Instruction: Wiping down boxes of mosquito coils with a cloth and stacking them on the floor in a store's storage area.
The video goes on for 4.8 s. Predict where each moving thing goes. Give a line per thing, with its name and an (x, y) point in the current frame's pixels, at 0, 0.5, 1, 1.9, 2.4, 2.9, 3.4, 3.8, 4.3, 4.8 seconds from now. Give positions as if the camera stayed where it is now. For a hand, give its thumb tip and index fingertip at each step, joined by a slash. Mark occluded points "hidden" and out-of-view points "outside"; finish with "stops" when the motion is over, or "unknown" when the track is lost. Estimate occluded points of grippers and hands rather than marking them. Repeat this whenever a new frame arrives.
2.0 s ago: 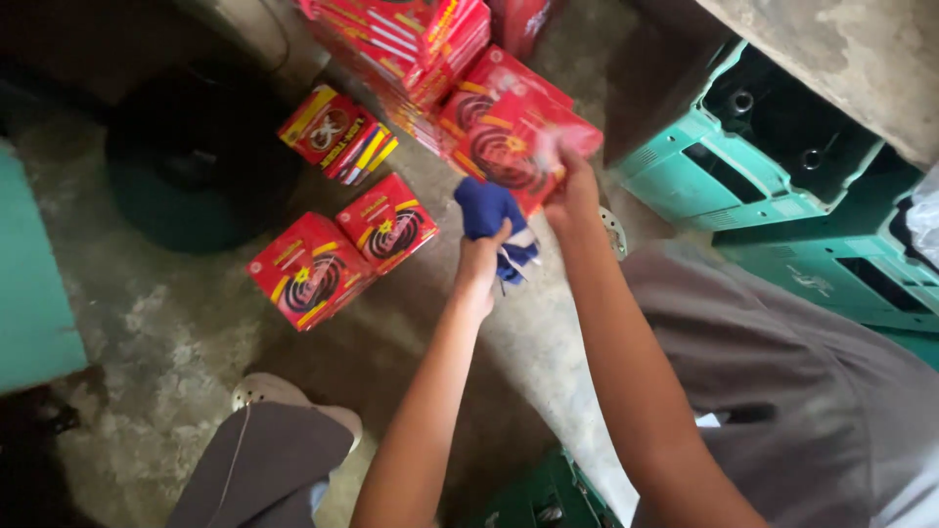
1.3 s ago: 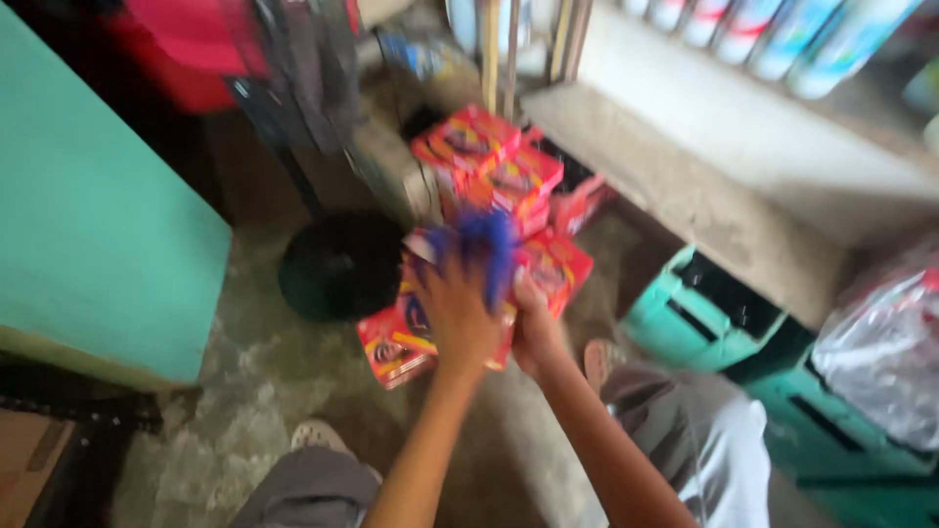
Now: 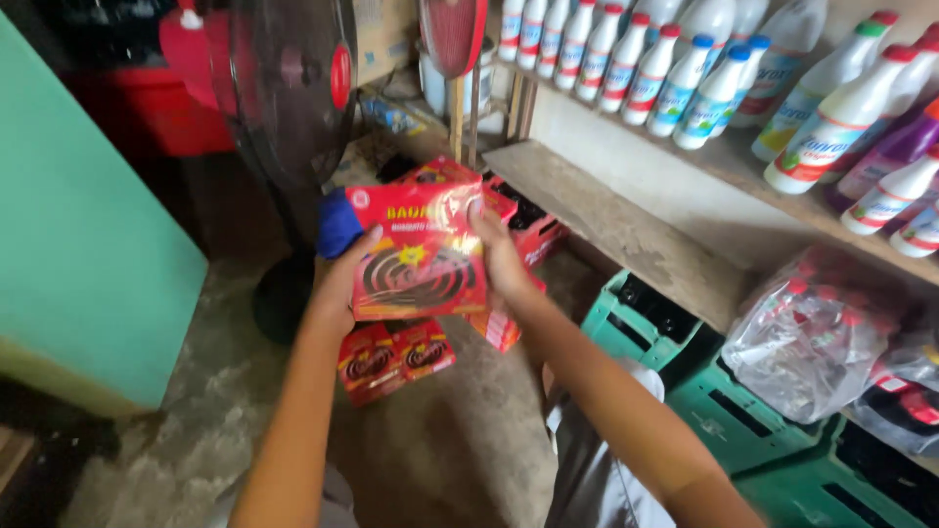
blue cloth with white trim: (339, 223) (347, 242) (454, 311) (344, 293) (376, 386) (327, 421) (333, 419) (360, 367) (472, 310) (470, 315)
red mosquito coil box: (418, 249) (396, 248) (434, 265) (394, 305) (432, 309) (425, 338) (426, 334) (412, 342) stops
red mosquito coil box: (511, 308) (511, 308) (511, 308) (511, 308) (511, 308) (511, 308) (511, 308) (511, 308) (497, 276) (498, 272)
left hand: (374, 234)/(361, 230) (396, 259)/(380, 261) (445, 325)/(412, 287) (376, 309)/(351, 306) (391, 383)/(383, 394) (337, 418)/(323, 432) (340, 415)/(327, 435) (371, 369)/(348, 391) (481, 307)/(471, 308) (472, 319)/(464, 313)
right hand: (478, 205)/(456, 201) (414, 323)/(407, 252) (462, 314)/(452, 305) (384, 358)/(392, 314) (449, 319)/(469, 311) (446, 351)/(456, 331) (445, 344)/(462, 336) (503, 323)/(517, 325) (524, 284)/(535, 279) (518, 285)/(520, 280)

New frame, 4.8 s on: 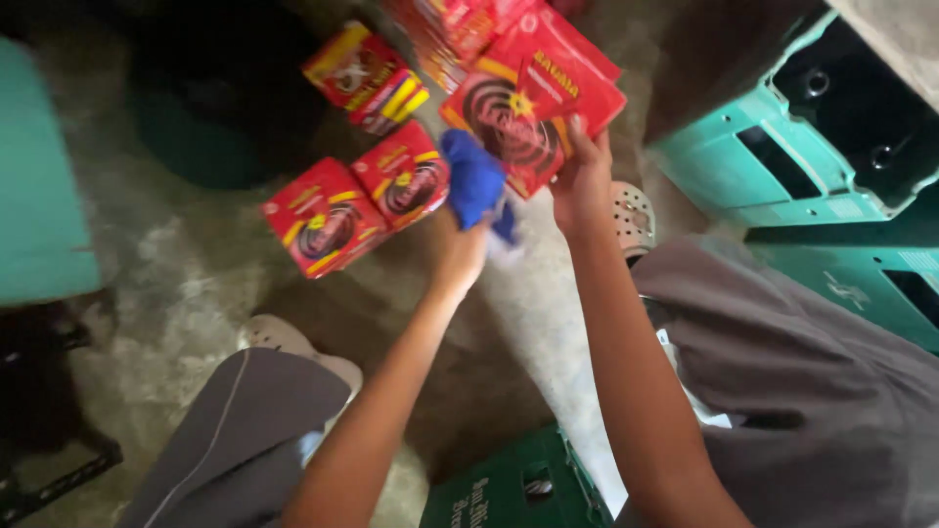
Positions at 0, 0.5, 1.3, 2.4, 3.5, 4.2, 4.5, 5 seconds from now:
blue cloth with white trim: (477, 188) (212, 193) (105, 356) outside (64, 361) (57, 330) (166, 292) (277, 307)
red mosquito coil box: (528, 110) (245, 320) outside outside outside outside outside (67, 451)
left hand: (481, 199)/(466, 181) (322, 254)/(223, 204) (258, 417)/(155, 343) (55, 344)/(25, 279) (281, 433)/(192, 369) (167, 329)/(124, 283) (232, 325)/(198, 288) (300, 301)/(275, 252)
right hand: (570, 121)/(573, 103) (378, 227)/(365, 188) (304, 291)/(273, 202) (322, 192)/(297, 180) (405, 328)/(370, 285) (330, 370)/(387, 254) (317, 384)/(265, 324) (404, 272)/(397, 221)

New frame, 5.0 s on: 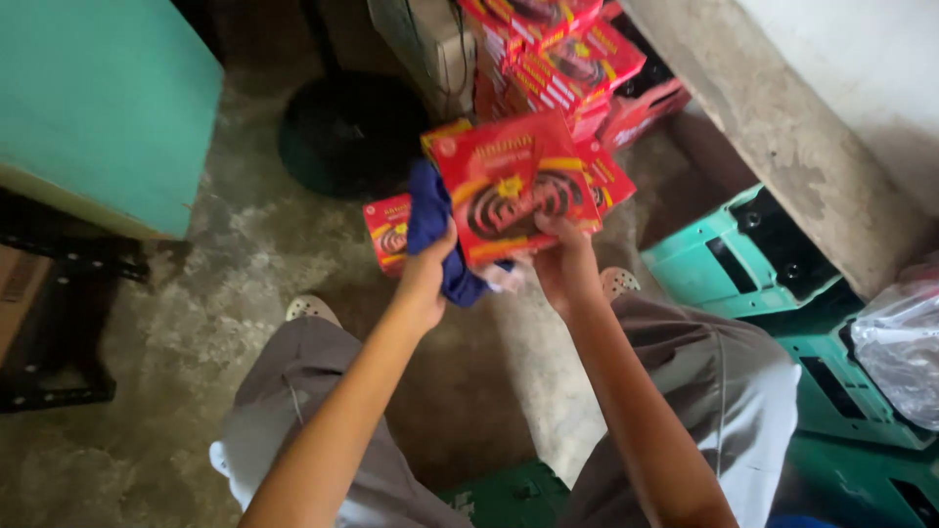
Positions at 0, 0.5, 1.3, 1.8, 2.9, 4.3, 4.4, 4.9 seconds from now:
blue cloth with white trim: (437, 232) (397, 180) (395, 136) (385, 155) (398, 163) (413, 166) (411, 164) (403, 159)
red mosquito coil box: (514, 183) (501, 182) (450, 166) (449, 185) (450, 200) (468, 209) stops
left hand: (458, 229)/(447, 197) (396, 170)/(399, 163) (403, 163)/(391, 135) (386, 176)/(377, 154) (397, 175)/(378, 146) (411, 171)/(396, 154) (410, 167)/(392, 151) (408, 174)/(382, 148)
right hand: (541, 223)/(538, 195) (530, 216)/(548, 214) (518, 232)/(530, 220) (514, 226)/(515, 204) (499, 232)/(518, 224) (516, 230)/(529, 224) (516, 229)/(532, 221) (525, 180)/(525, 175)

